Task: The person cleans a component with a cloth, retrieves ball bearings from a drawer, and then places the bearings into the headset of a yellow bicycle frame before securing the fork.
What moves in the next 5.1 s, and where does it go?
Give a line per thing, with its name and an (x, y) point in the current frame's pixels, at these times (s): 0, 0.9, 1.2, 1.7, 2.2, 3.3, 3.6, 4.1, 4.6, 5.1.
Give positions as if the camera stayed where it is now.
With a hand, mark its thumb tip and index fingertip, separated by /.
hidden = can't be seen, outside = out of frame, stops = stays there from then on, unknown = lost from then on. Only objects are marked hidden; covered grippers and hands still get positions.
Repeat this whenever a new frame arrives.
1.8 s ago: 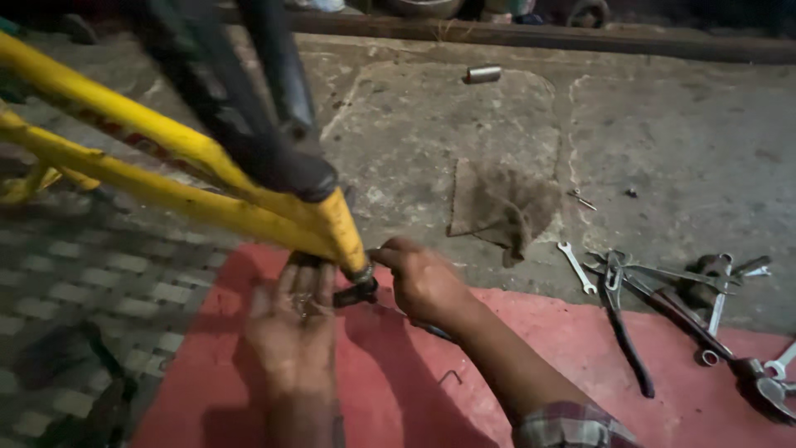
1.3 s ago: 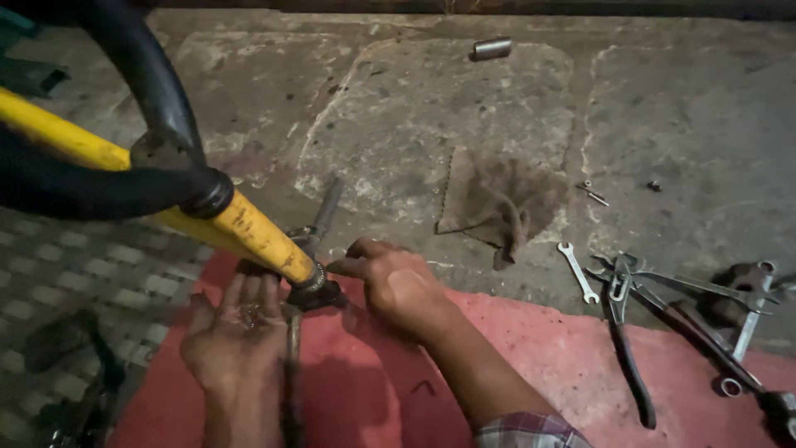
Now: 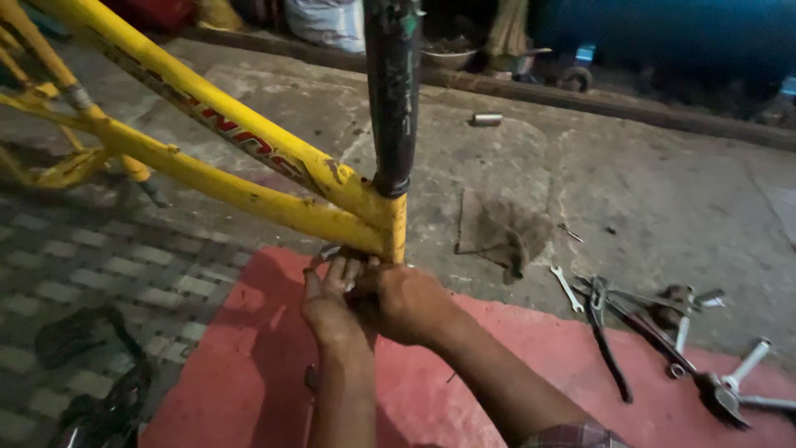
right hand: (357, 305)/(355, 296) (351, 317)/(362, 320) (363, 319)/(358, 311) (398, 275)/(398, 273) (399, 279)/(398, 276) (409, 291)/(389, 274) (361, 318)/(340, 297) (345, 334)/(341, 320) (423, 272)/(422, 272) (411, 266)/(408, 267)

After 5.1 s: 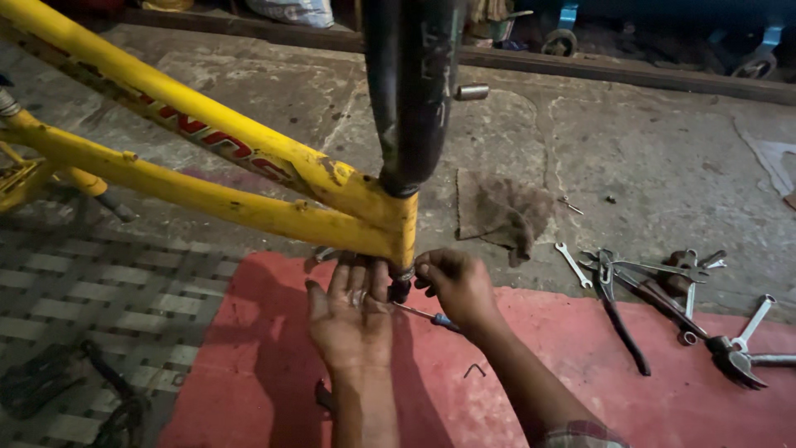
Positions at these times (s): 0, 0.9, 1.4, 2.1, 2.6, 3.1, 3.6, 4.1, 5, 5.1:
small steel ball bearings: (357, 299) (350, 301) (349, 303) (347, 303) (345, 305) (350, 298) (346, 319) (328, 336) (339, 324) (340, 326)
left hand: (302, 283)/(350, 249) (297, 286)/(344, 254) (296, 287)/(344, 253) (294, 287)/(341, 255) (294, 290)/(340, 258) (297, 282)/(343, 260) (300, 294)/(340, 268) (282, 318)/(321, 291) (291, 303)/(336, 277) (292, 301)/(338, 274)
right hand: (422, 268)/(419, 270) (437, 279)/(413, 267) (438, 275)/(420, 269) (445, 273)/(417, 268) (442, 281)/(412, 272) (443, 267)/(416, 258) (427, 260)/(419, 265) (424, 267)/(422, 273) (423, 269)/(416, 274) (429, 266)/(418, 273)

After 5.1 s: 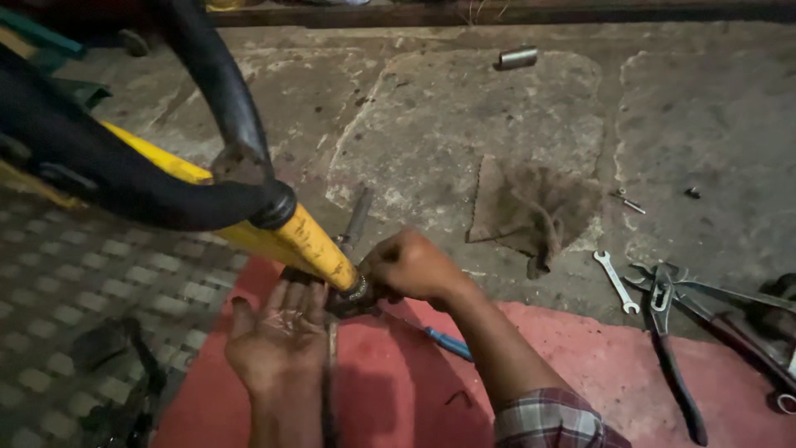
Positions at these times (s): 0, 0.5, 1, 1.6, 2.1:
small steel ball bearings: (284, 322) (296, 305) (291, 300) (296, 299) (284, 302)
left hand: (231, 298)/(294, 271) (247, 283)/(297, 256) (245, 279)/(287, 265) (241, 278)/(300, 248) (233, 273)/(282, 250)
right hand: (376, 271)/(368, 277) (367, 338)/(345, 286) (386, 323)/(379, 267) (477, 354)/(483, 336) (404, 365)/(400, 326)

